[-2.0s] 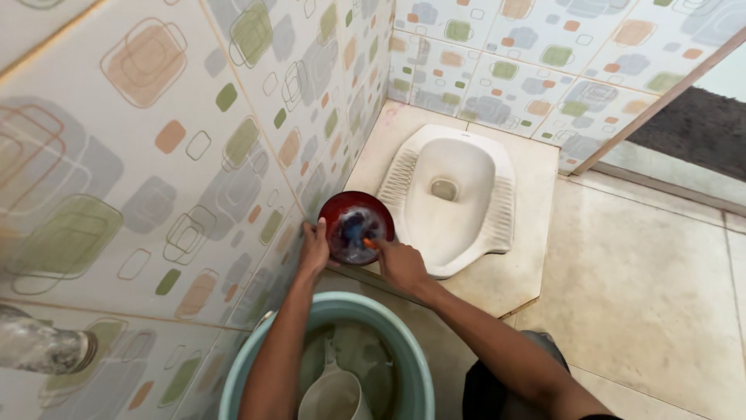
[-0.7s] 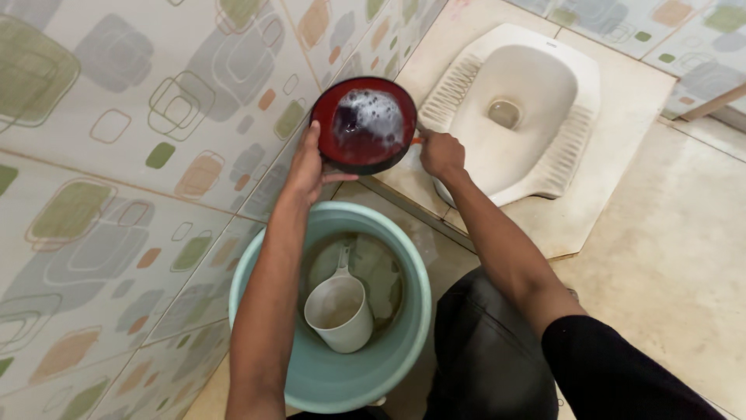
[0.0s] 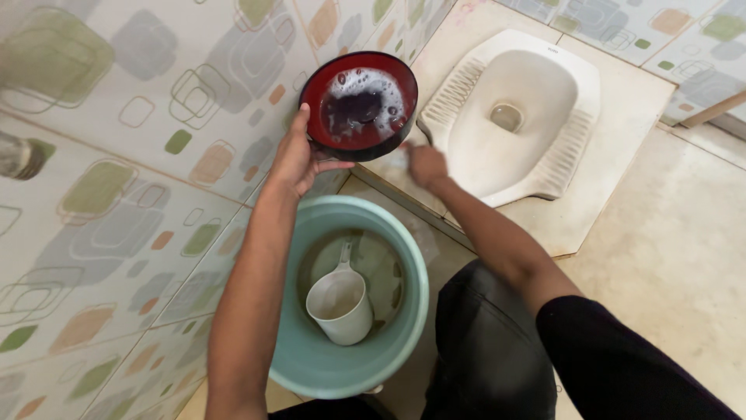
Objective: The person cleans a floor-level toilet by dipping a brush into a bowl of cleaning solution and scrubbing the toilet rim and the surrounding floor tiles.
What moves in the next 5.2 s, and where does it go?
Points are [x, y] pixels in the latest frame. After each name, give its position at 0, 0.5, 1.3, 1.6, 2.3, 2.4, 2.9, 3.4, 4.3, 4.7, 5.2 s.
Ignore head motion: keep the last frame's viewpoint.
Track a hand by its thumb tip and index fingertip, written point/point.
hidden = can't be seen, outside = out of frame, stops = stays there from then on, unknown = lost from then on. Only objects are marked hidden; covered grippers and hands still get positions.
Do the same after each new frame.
red bowl: [358, 105] [356, 109] [344, 142] [345, 146] [344, 140] [345, 141] [346, 140] [343, 141] [349, 140] [357, 139] [356, 140]
orange-handled brush: [404, 146] [410, 122] [418, 83] [410, 94] [424, 120] [419, 120] [414, 175] [414, 175] [414, 175] [413, 167] [412, 165]
white plastic water dipper: [340, 303] [340, 303] [340, 303] [340, 303] [340, 303] [340, 303] [340, 303] [335, 304] [328, 311] stops
left hand: [302, 103]/[332, 112] [296, 106]/[323, 108] [292, 138]/[310, 134] [295, 142]/[312, 140] [294, 140]/[312, 139] [296, 143]/[315, 142] [294, 142]/[308, 138] [294, 144]/[304, 138] [299, 138]/[315, 134] [306, 137]/[323, 133] [308, 138]/[322, 136]
right hand: [412, 158]/[405, 145] [417, 118]/[422, 120] [430, 94]/[422, 87] [428, 107]/[416, 93] [444, 129]/[431, 119] [438, 129]/[424, 121] [436, 192]/[439, 179] [343, 264]/[331, 257] [347, 244]/[355, 245] [419, 161]/[416, 194] [412, 189]/[422, 168]

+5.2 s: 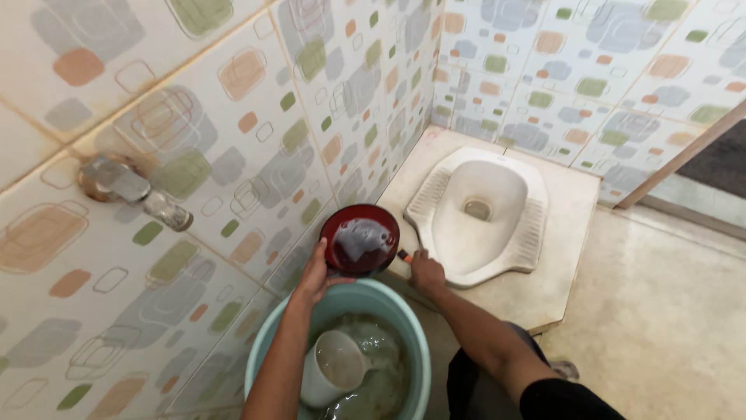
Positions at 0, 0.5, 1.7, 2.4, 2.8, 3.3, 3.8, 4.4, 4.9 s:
red bowl: [360, 239] [360, 238] [364, 240] [362, 234] [364, 236] [362, 235] [365, 230] [365, 229] [377, 240]
orange-handled brush: [408, 259] [415, 252] [391, 248] [448, 267] [431, 281] [414, 247] [431, 285] [398, 282] [447, 294]
left hand: [322, 239]/[333, 238] [325, 237]/[334, 235] [335, 238]/[334, 229] [330, 243]/[339, 235] [332, 243]/[338, 233] [330, 242]/[341, 238] [330, 241]/[336, 232] [332, 241]/[340, 236] [343, 242]/[352, 234]
right hand: [410, 280]/[417, 261] [413, 256]/[431, 250] [401, 241]/[401, 243] [461, 255]/[461, 256] [434, 283]/[433, 285] [419, 249]/[422, 248] [441, 287]/[431, 282] [420, 279]/[405, 275] [467, 303]/[448, 291]

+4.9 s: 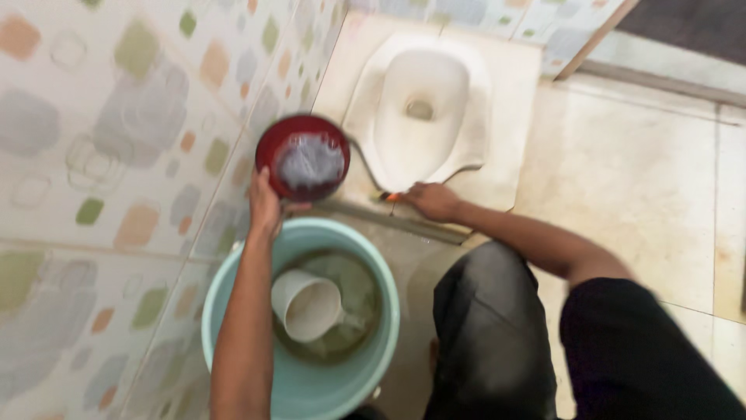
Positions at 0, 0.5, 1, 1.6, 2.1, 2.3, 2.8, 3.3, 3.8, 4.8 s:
red bowl: [303, 157] [310, 159] [346, 160] [405, 162] [403, 159] [404, 161] [416, 170] [417, 171] [424, 160] [432, 170]
orange-handled brush: [394, 197] [446, 203] [500, 182] [520, 212] [495, 190] [449, 204] [502, 151] [445, 164] [455, 171] [455, 178]
left hand: [263, 169]/[273, 157] [269, 164]/[287, 162] [304, 165]/[325, 164] [368, 162]/[385, 166] [368, 162]/[382, 163] [368, 161]/[381, 161] [381, 167]/[385, 149] [380, 162]/[386, 150] [389, 152]/[387, 138] [395, 157]/[401, 145]
right hand: [415, 201]/[395, 194] [469, 217]/[451, 201] [512, 191]/[501, 181] [530, 227]/[527, 213] [505, 203]/[501, 190] [470, 217]/[454, 200] [522, 170]/[514, 154] [454, 173]/[448, 161] [458, 179]/[452, 164] [472, 192]/[461, 181]

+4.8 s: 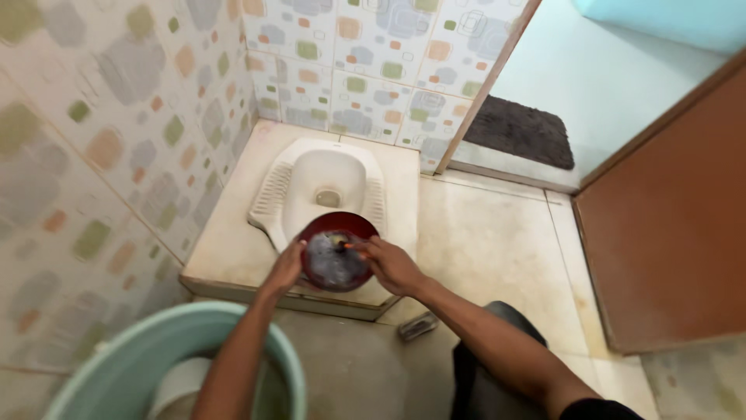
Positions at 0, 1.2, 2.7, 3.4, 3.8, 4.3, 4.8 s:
red bowl: [338, 251] [366, 251] [369, 259] [375, 261] [375, 261] [377, 248] [419, 216]
orange-handled brush: [347, 245] [447, 223] [426, 252] [425, 261] [418, 280] [412, 306] [493, 222]
left hand: [301, 242]/[308, 233] [342, 267]/[339, 259] [342, 273]/[339, 262] [349, 274]/[341, 263] [349, 274]/[345, 265] [350, 265]/[344, 256] [384, 226]/[364, 217]
right hand: [364, 255]/[354, 247] [467, 205]/[457, 215] [433, 254]/[420, 253] [427, 261]/[425, 265] [422, 276]/[416, 279] [420, 302]/[415, 304] [506, 214]/[499, 219]

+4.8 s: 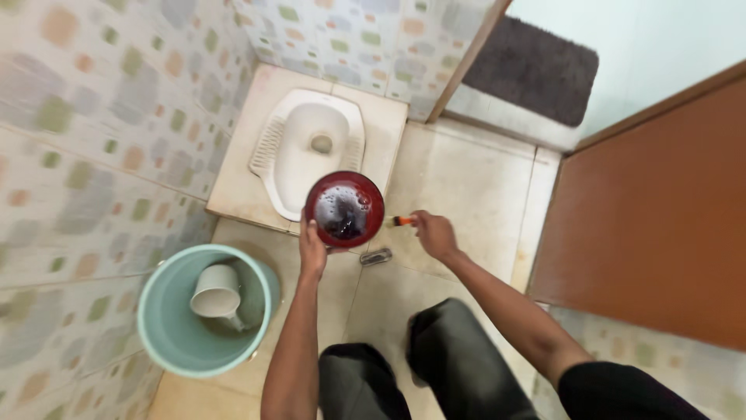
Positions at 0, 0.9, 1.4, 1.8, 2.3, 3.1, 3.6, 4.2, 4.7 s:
red bowl: [344, 210] [397, 166] [370, 174] [365, 177] [351, 185] [356, 175] [354, 179] stops
orange-handled brush: [403, 220] [429, 139] [394, 167] [413, 146] [403, 157] [396, 187] [400, 154] [403, 161] [402, 165]
left hand: [311, 218]/[304, 203] [374, 188]/[361, 180] [352, 190]/[342, 188] [349, 194]/[338, 188] [341, 206]/[328, 200] [345, 197]/[334, 191] [347, 203]/[334, 197] stops
right hand: [413, 218]/[411, 217] [438, 130]/[430, 128] [405, 164]/[399, 163] [424, 138]/[419, 142] [409, 157]/[410, 159] [405, 193]/[402, 192] [408, 162]/[408, 161] [411, 178]/[409, 173] [412, 170]/[410, 168]

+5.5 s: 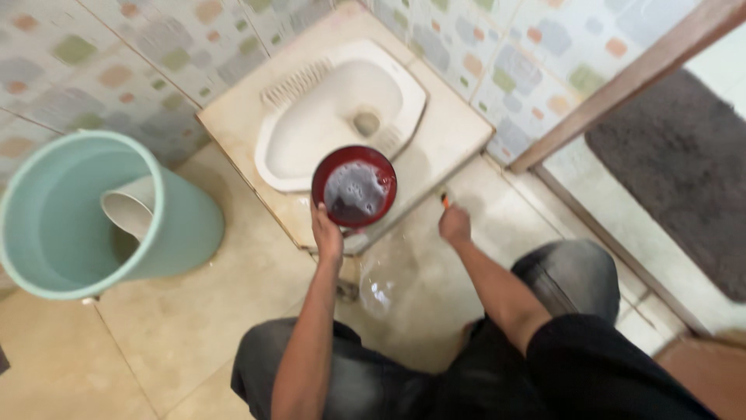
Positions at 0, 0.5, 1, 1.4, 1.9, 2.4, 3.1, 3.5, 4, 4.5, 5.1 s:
red bowl: [354, 187] [345, 180] [350, 179] [359, 182] [387, 145] [314, 12] [314, 23] outside outside [331, 6] [326, 9]
orange-handled brush: [445, 202] [401, 234] [401, 235] [449, 163] [415, 142] outside outside [398, 16] outside outside outside
left hand: [319, 204]/[314, 187] [313, 204]/[308, 188] [316, 200]/[309, 184] [322, 194]/[314, 177] [343, 169]/[335, 152] [204, 20]/[216, 12] [271, 36]/[272, 47] outside outside [296, 19]/[287, 25] [288, 20]/[284, 27]
right hand: [444, 212]/[447, 206] [414, 239]/[406, 231] [412, 239]/[415, 239] [458, 169]/[460, 168] [434, 147]/[428, 141] outside outside [422, 5]/[411, 11] outside outside [375, 5]/outside

